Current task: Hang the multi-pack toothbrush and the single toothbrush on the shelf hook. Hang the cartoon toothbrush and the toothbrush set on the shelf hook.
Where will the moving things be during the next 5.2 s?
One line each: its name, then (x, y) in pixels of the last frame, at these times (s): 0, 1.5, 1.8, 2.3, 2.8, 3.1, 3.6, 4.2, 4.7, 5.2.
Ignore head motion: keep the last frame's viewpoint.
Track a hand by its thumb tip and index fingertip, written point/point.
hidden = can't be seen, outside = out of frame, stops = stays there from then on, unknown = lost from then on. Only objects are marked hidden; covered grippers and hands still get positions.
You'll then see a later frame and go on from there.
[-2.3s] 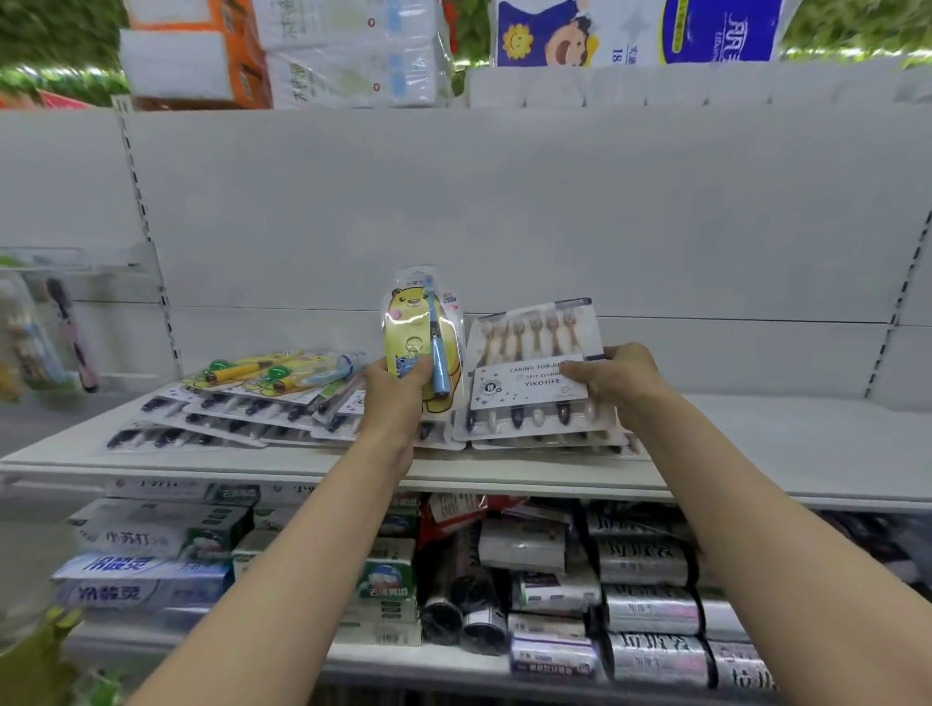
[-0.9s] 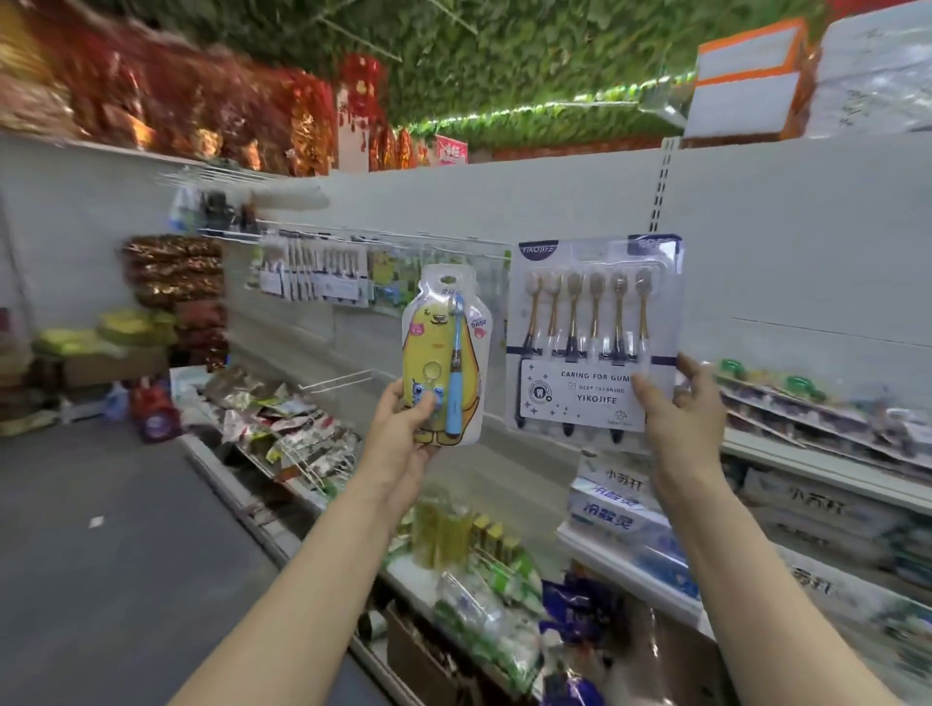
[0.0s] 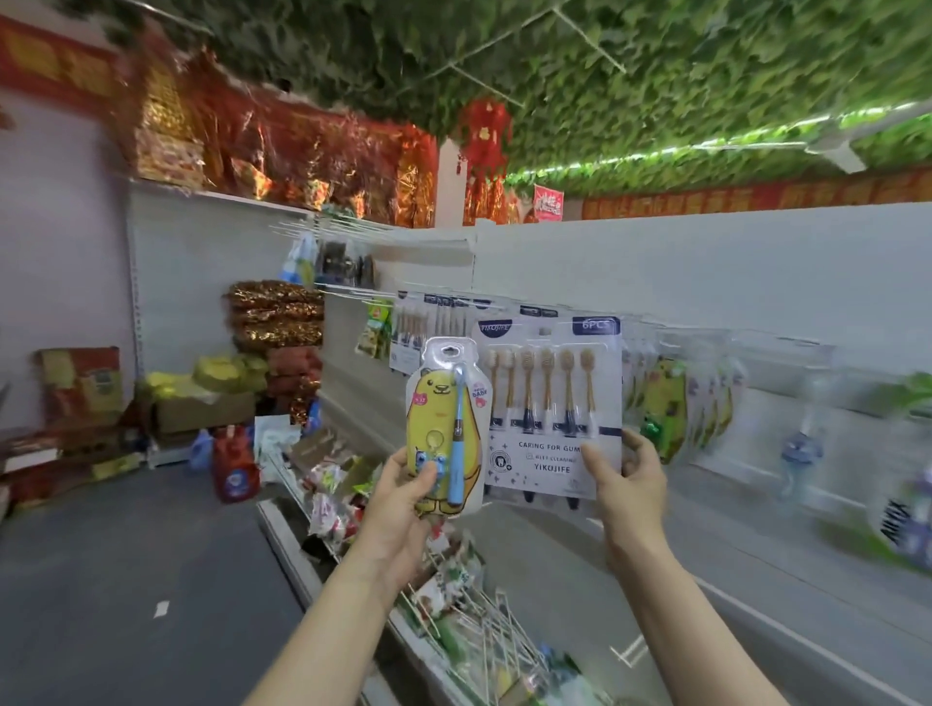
yellow cartoon pack with blue toothbrush: (447, 428) (399, 332) (411, 333) (406, 343) (415, 361) (451, 372) (518, 366) (556, 365) (575, 366) (577, 365)
six-pack toothbrush set: (548, 413) (478, 353) (491, 352) stops
left hand: (439, 468)/(431, 447) (395, 357)/(403, 350) (407, 357)/(414, 352) (405, 368)/(412, 361) (422, 393)/(429, 383) (459, 405)/(469, 397) (525, 397)/(533, 387) (560, 392)/(563, 384) (574, 393)/(576, 383) (577, 394)/(577, 384)
right hand: (586, 444)/(610, 428) (471, 367)/(490, 366) (485, 366)/(505, 366) (489, 365)/(511, 369) (453, 346)/(459, 346) (499, 359)/(501, 361) (568, 350)/(576, 352) (601, 350)/(606, 351) (615, 353)/(622, 353) (616, 352)/(621, 352)

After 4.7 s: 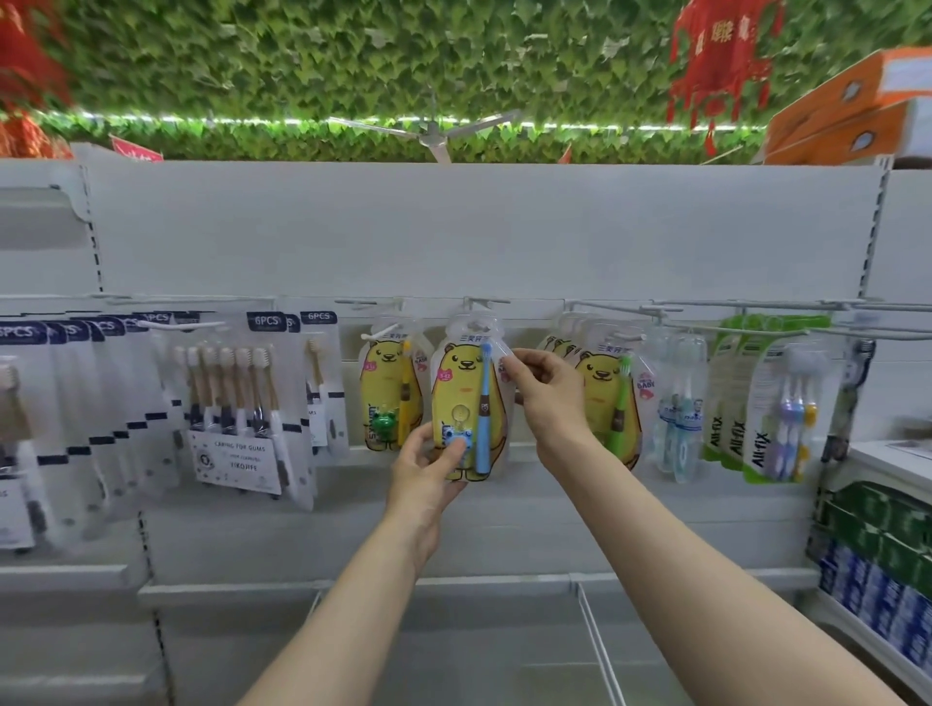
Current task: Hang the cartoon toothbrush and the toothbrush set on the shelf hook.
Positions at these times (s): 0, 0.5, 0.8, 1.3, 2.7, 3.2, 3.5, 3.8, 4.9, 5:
left hand: (466, 439)/(453, 420) (464, 437)/(450, 420) (454, 455)/(409, 436) (558, 558)/(507, 492) outside outside outside outside outside outside
right hand: (506, 360)/(508, 357) (505, 357)/(507, 355) (503, 373)/(531, 359) (707, 589)/(711, 511) outside outside outside outside outside outside

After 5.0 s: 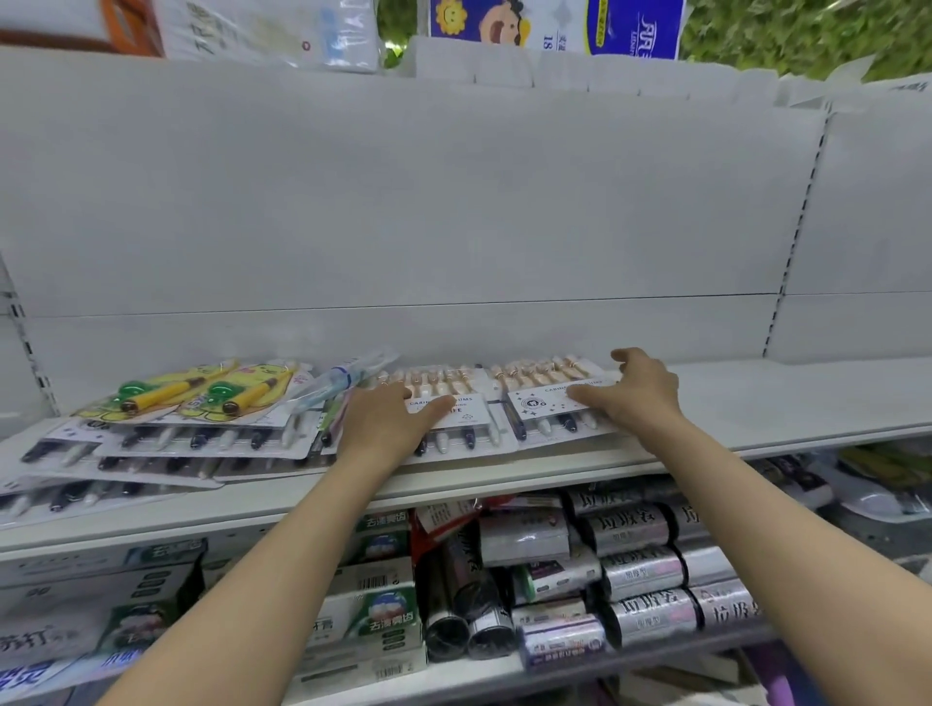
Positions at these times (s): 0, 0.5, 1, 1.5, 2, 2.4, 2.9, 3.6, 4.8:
six-pack toothbrush set: (555, 395) (579, 389) (622, 257) (568, 255) (267, 267) outside outside outside outside
single blue toothbrush in clear case: (341, 380) (341, 380) (359, 380) (326, 348) outside outside outside outside outside
left hand: (450, 392)/(407, 387) (451, 379)/(410, 372) (356, 381)/(335, 382) (330, 367)/(334, 366) outside outside outside outside outside
right hand: (568, 388)/(615, 361) (610, 386)/(632, 384) (657, 285)/(665, 269) (608, 304)/(615, 286) (309, 342)/(339, 310) outside outside outside outside

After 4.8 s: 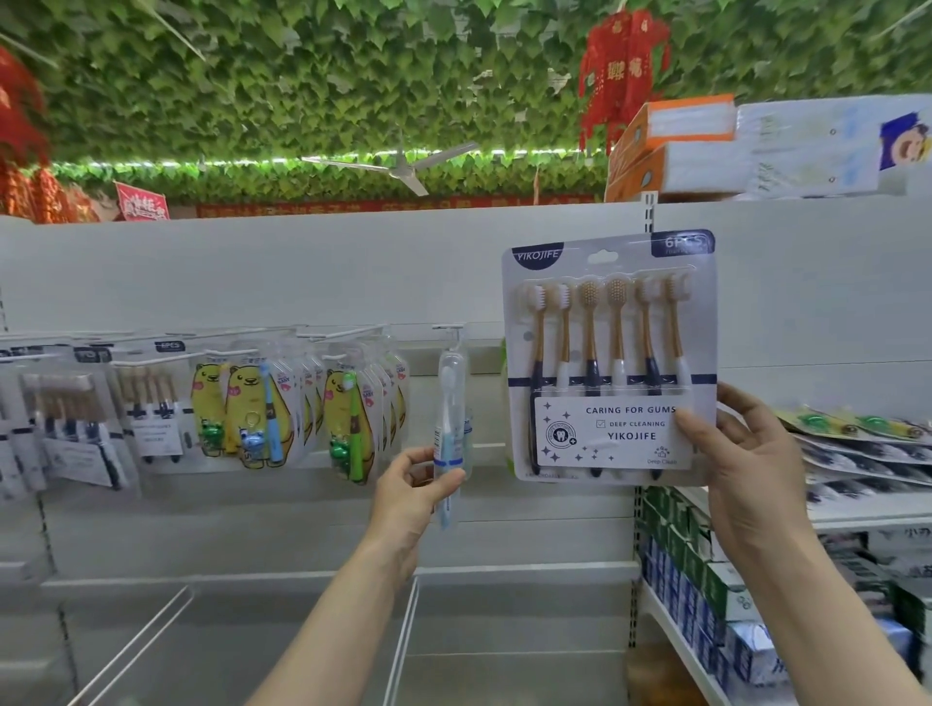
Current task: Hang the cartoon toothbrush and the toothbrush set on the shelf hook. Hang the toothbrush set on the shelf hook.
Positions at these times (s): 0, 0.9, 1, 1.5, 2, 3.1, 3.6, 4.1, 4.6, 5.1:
six-pack toothbrush set: (612, 358) (605, 373) (605, 377) (598, 389) (575, 429) outside outside outside (50, 422) (77, 414)
single blue toothbrush in clear case: (449, 440) (455, 435) (456, 432) (459, 417) stops
left hand: (465, 474)/(447, 452) (462, 464)/(453, 449) (464, 463)/(453, 447) (473, 449)/(455, 433) (460, 443)/(429, 437) outside outside outside (2, 377)/(20, 392) (28, 375)/(45, 391)
right hand: (681, 414)/(705, 380) (681, 428)/(701, 392) (682, 433)/(703, 397) (668, 446)/(691, 414) (657, 491)/(685, 458) outside/(26, 569) outside (48, 468)/(75, 450) (98, 455)/(126, 441) (124, 444)/(146, 430)

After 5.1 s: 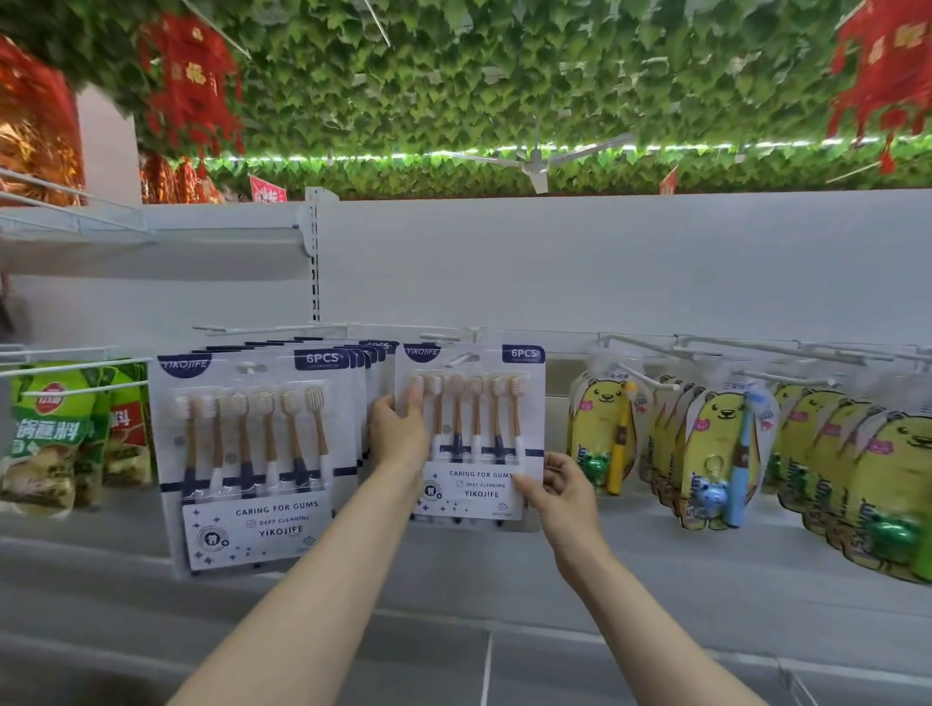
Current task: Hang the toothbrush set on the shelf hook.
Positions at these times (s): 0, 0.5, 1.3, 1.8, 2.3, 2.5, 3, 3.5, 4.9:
left hand: (412, 379)/(405, 398) (412, 379)/(400, 402) (549, 537)/(495, 461) outside unknown
right hand: (515, 475)/(530, 457) (515, 476)/(530, 461) (716, 560)/(719, 504) outside unknown

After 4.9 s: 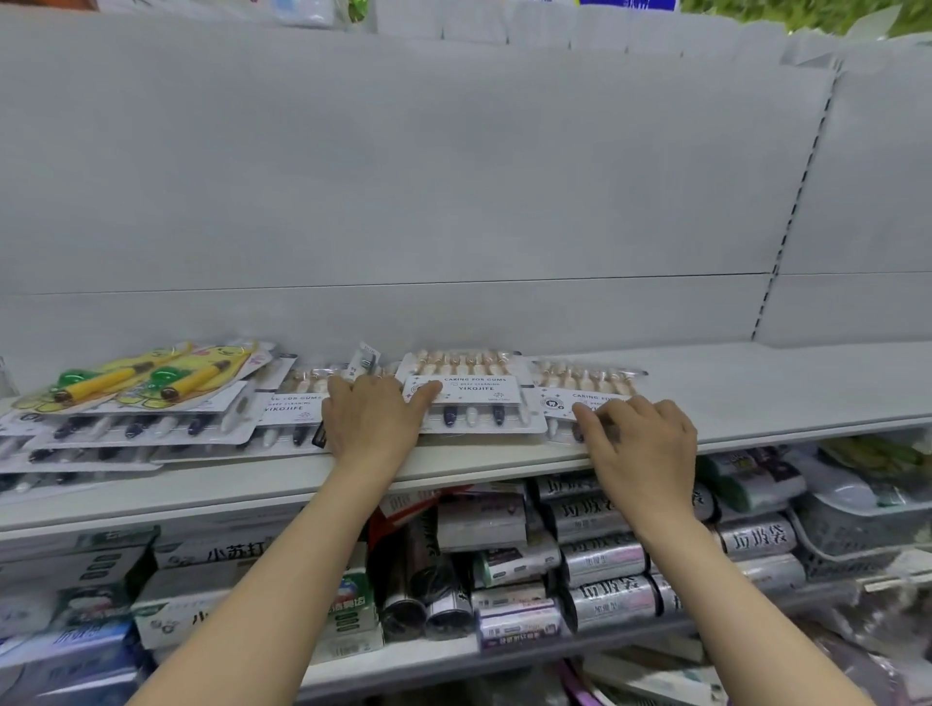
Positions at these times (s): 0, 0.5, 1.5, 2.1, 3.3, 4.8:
six-pack toothbrush set: (466, 390) (478, 386) (512, 349) (331, 360) hidden outside
six-pack toothbrush set: (588, 399) (604, 406) (690, 364) (611, 295) outside outside
left hand: (432, 380)/(391, 405) (468, 385)/(419, 427) (513, 391)/(452, 387) (228, 443)/(223, 433) unknown
right hand: (583, 403)/(592, 432) (630, 415)/(670, 418) (712, 424)/(735, 413) (609, 409)/(646, 393) outside outside

